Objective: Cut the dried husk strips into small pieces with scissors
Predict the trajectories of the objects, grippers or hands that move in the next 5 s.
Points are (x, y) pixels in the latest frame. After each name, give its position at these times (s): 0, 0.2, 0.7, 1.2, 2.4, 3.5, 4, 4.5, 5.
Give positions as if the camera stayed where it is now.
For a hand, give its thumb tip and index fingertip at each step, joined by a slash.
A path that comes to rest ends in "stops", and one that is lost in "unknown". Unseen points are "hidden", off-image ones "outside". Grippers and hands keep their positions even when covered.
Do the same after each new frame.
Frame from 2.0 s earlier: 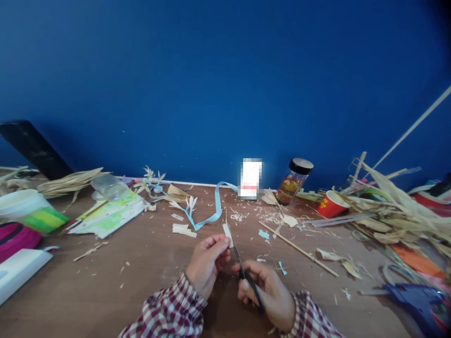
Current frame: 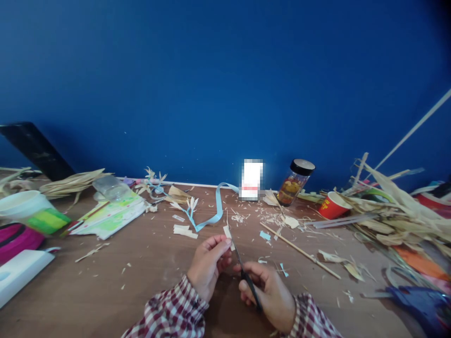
black-handled scissors: (245, 274) (244, 275) (244, 275) (245, 274) (245, 274) (251, 264) (262, 256) (257, 260) (261, 258)
short pale husk strip: (229, 238) (229, 238) (229, 241) (233, 245) (233, 245) (232, 245) (244, 266) (242, 261) (250, 256)
left hand: (231, 240)/(229, 241) (228, 237)/(226, 238) (230, 238)/(228, 240) (235, 242)/(233, 247) (234, 242)/(232, 246) (236, 245)/(231, 246) (249, 265)/(249, 266) (245, 258)/(244, 250) (252, 261)/(248, 266)
right hand: (238, 281)/(234, 272) (238, 283)/(234, 273) (238, 282)/(234, 273) (241, 281)/(235, 272) (240, 280)/(236, 272) (245, 273)/(241, 261) (248, 264)/(252, 243) (247, 268)/(247, 249) (251, 265)/(255, 241)

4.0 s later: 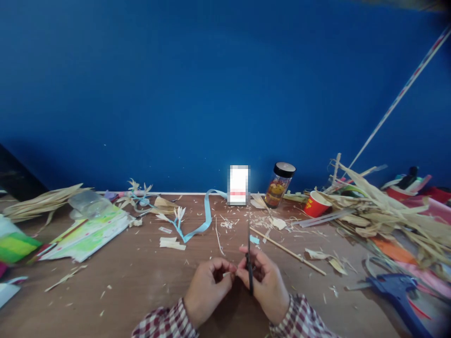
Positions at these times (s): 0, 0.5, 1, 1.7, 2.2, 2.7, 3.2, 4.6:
black-handled scissors: (249, 261) (244, 267) (249, 264) (248, 264) (249, 265) (243, 268) (233, 282) (234, 283)
short pale husk strip: (232, 274) (230, 268) (238, 263) (236, 264) (235, 264) (222, 252) (214, 245) (216, 247)
left hand: (237, 273)/(237, 273) (232, 266)/(232, 257) (239, 268)/(236, 274) (238, 267)/(234, 273) (239, 267)/(236, 272) (225, 254)/(223, 257) (217, 246)/(215, 251) (219, 249)/(218, 253)
right hand: (236, 271)/(240, 249) (235, 276)/(235, 256) (239, 272)/(243, 247) (236, 276)/(242, 247) (237, 276)/(242, 247) (234, 277)/(234, 257) (229, 294)/(223, 282) (230, 291)/(223, 281)

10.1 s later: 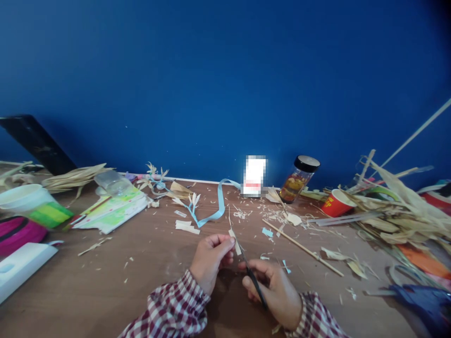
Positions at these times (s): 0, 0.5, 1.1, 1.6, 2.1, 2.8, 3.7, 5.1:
black-handled scissors: (249, 270) (249, 270) (249, 270) (249, 270) (249, 270) (263, 255) stops
short pale husk strip: (235, 242) (235, 242) (235, 242) (237, 244) (237, 246) (239, 239) (244, 236) (244, 236)
pale husk strip: hidden hidden hidden hidden hidden hidden (191, 229) (243, 238)
left hand: (236, 239)/(234, 244) (236, 238)/(234, 244) (236, 238)/(234, 244) (239, 240)/(235, 246) (238, 241)/(236, 247) (242, 236)/(242, 237) (184, 230)/(187, 231) (245, 238)/(241, 238)
right hand: (242, 279)/(238, 268) (243, 278)/(238, 268) (242, 278)/(239, 270) (244, 278)/(239, 269) (243, 277)/(238, 268) (256, 253)/(250, 249) (256, 259)/(248, 251) (253, 258)/(253, 240)

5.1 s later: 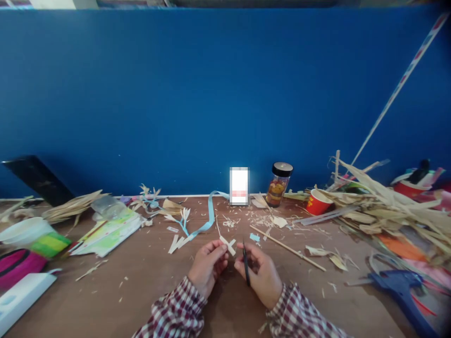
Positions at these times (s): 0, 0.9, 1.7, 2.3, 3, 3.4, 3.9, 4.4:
black-handled scissors: (245, 259) (246, 256) (237, 270) stops
pale husk strip: (228, 245) (229, 247) (222, 239) (218, 235) (221, 236) stops
right hand: (236, 262)/(237, 246) (238, 260)/(236, 252) (231, 279)/(226, 265) (230, 278)/(227, 265) (231, 279)/(227, 270) stops

